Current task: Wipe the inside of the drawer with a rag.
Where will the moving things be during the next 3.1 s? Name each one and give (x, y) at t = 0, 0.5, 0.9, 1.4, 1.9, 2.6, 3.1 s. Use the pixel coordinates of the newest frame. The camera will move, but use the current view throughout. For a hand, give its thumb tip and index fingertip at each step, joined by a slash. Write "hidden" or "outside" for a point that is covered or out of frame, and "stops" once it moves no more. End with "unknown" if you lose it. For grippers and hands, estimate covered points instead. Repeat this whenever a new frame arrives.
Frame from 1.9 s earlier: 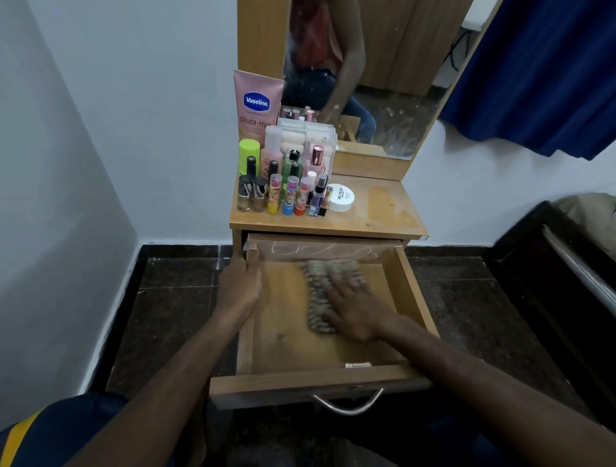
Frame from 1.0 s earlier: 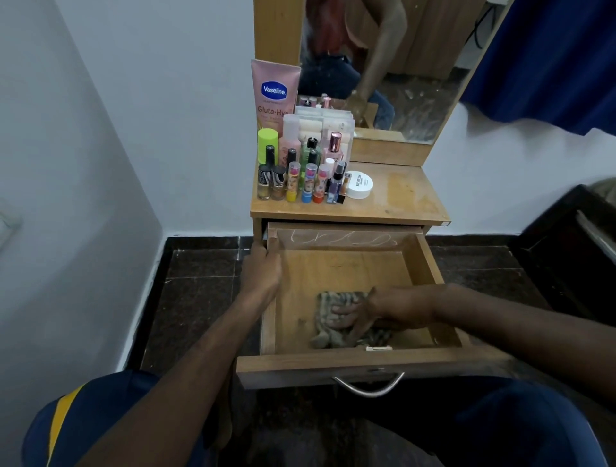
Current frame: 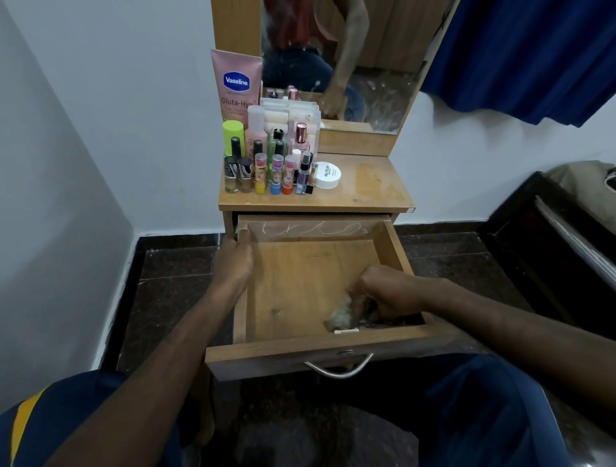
checkered rag: (348, 314) (360, 310) (331, 266) (348, 269) (326, 232) (290, 231) (273, 229)
left hand: (242, 222)/(245, 233) (242, 223)/(243, 232) (244, 223)/(245, 232) (244, 222)/(246, 232) (244, 225)/(252, 250) (244, 224)/(249, 246) (243, 224)/(249, 242)
right hand: (370, 318)/(355, 316) (373, 307)/(354, 298) (347, 264)/(334, 258) (353, 252)/(338, 256) (318, 228)/(321, 218) (288, 235)/(293, 224) (269, 228)/(273, 216)

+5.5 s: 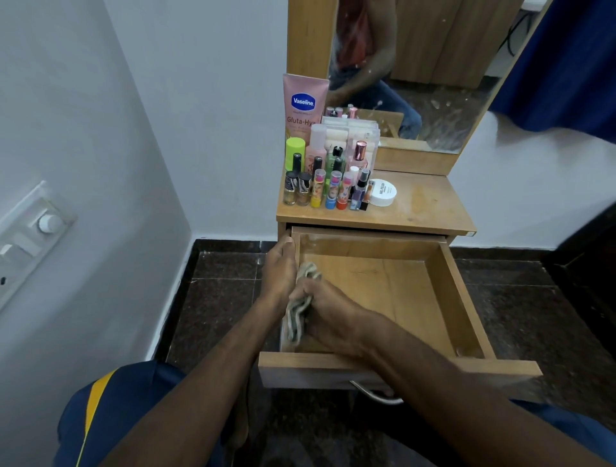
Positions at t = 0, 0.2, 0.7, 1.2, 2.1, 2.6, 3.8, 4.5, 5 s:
checkered rag: (299, 304) (303, 305) (325, 260) (372, 239) (310, 254) (355, 251) (370, 288) (427, 252) (295, 284)
left hand: (290, 242)/(305, 251) (290, 241)/(305, 251) (297, 236)/(310, 242) (300, 238)/(307, 235) (292, 241)/(306, 245) (290, 239)/(302, 237) (300, 233)/(306, 233) (291, 239)/(303, 249) (256, 225)/(295, 239)
right hand: (285, 300)/(280, 300) (290, 291)/(276, 293) (331, 250)/(313, 250) (360, 219)/(357, 218) (309, 235)/(305, 239) (362, 233)/(358, 229) (396, 264)/(376, 266) (376, 236)/(399, 231) (295, 305)/(300, 322)

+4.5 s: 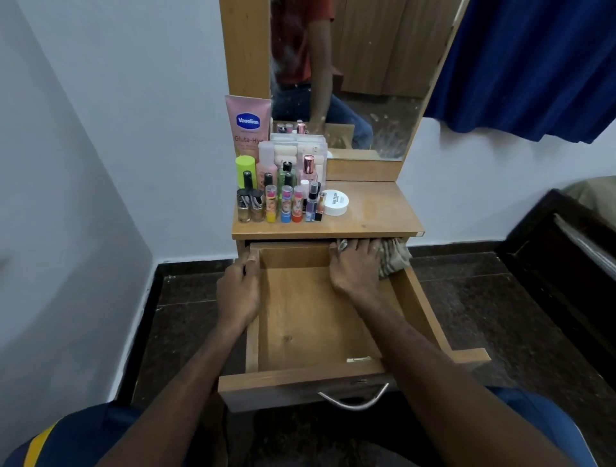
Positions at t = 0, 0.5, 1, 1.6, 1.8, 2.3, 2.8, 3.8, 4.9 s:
checkered rag: (383, 255) (254, 302) (355, 342) (407, 333) (421, 310) (422, 309) (393, 248) (312, 305) (371, 305)
left hand: (250, 256)/(263, 265) (212, 245)/(255, 256) (261, 255)/(262, 253) (261, 257)/(260, 252) (265, 260)/(265, 260) (281, 273)/(266, 255) (271, 263)/(264, 255) (264, 261)/(260, 256) (262, 264)/(256, 254)
right hand: (334, 245)/(357, 238) (255, 324)/(261, 340) (348, 332)/(348, 351) (395, 317)/(426, 334) (418, 274)/(435, 305) (403, 310)/(418, 327) (377, 244)/(374, 266) (305, 321)/(303, 279) (368, 309)/(370, 302)

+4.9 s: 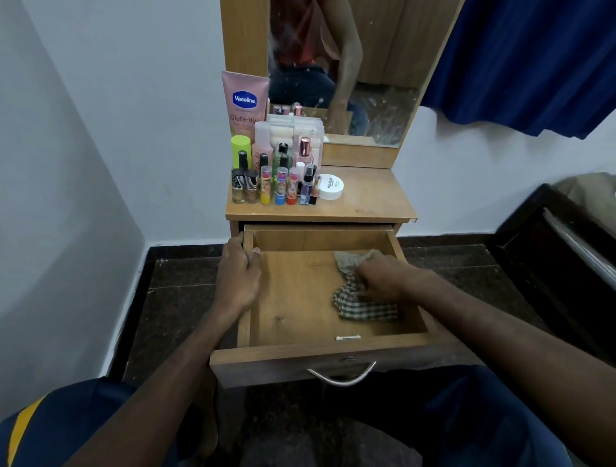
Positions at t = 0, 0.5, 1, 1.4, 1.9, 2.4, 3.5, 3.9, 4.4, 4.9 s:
checkered rag: (362, 289) (335, 308) (277, 306) (276, 293) (286, 276) (348, 272) (365, 318) (281, 333) (288, 328) (342, 323)
left hand: (255, 246)/(250, 235) (255, 245)/(248, 233) (251, 244)/(248, 235) (252, 244)/(248, 233) (252, 244)/(247, 232) (252, 243)/(247, 232) (250, 242)/(249, 231) (230, 234)/(252, 234) (238, 237)/(254, 248) (243, 238)/(256, 248)
right hand: (358, 293)/(360, 286) (350, 327)/(347, 326) (269, 325)/(266, 306) (273, 294)/(272, 261) (285, 291)/(281, 254) (351, 271)/(358, 260) (385, 319)/(387, 316) (279, 324)/(282, 329) (293, 322)/(280, 326) (352, 328)/(332, 331)

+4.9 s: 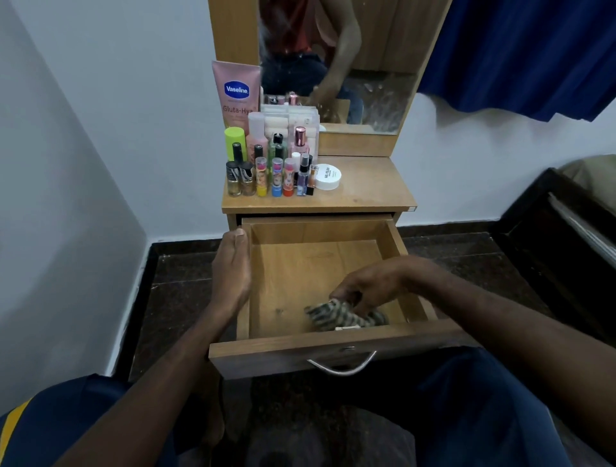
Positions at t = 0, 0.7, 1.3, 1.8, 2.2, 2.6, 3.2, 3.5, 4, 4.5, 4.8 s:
checkered rag: (341, 314) (327, 291) (221, 289) (323, 250) (354, 253) (419, 228) (380, 227) (305, 227) (316, 261) (359, 312) (309, 319)
left hand: (240, 231)/(253, 241) (209, 227)/(246, 228) (178, 221)/(236, 241) (241, 228)/(247, 239) (244, 233)/(242, 235) (264, 236)/(250, 231) (258, 242)/(245, 239) (250, 237)/(243, 242) (237, 240)/(242, 247) (236, 239)/(240, 243) (235, 241)/(239, 242)
right hand: (352, 318)/(331, 322) (332, 287)/(317, 283) (218, 299)/(223, 278) (335, 232)/(297, 234) (390, 231)/(341, 232) (428, 214)/(413, 220) (371, 242)/(394, 235) (273, 235)/(287, 223) (321, 281)/(301, 248) (348, 306)/(367, 308) (287, 319)/(303, 317)

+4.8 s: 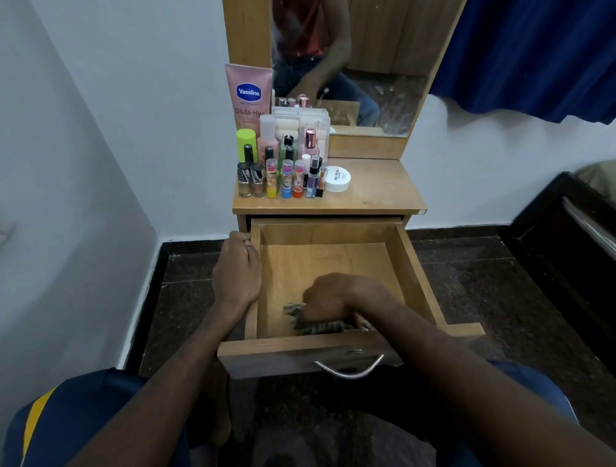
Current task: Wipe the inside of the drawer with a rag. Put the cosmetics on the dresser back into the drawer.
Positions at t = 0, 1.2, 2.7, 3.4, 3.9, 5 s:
checkered rag: (318, 321) (340, 310) (315, 291) (358, 292) (329, 303) (375, 178)
right hand: (295, 320)/(311, 318) (341, 306)/(340, 311) (323, 321)/(296, 288) (372, 296)/(368, 286) (342, 295)/(329, 297) (375, 187)/(359, 172)

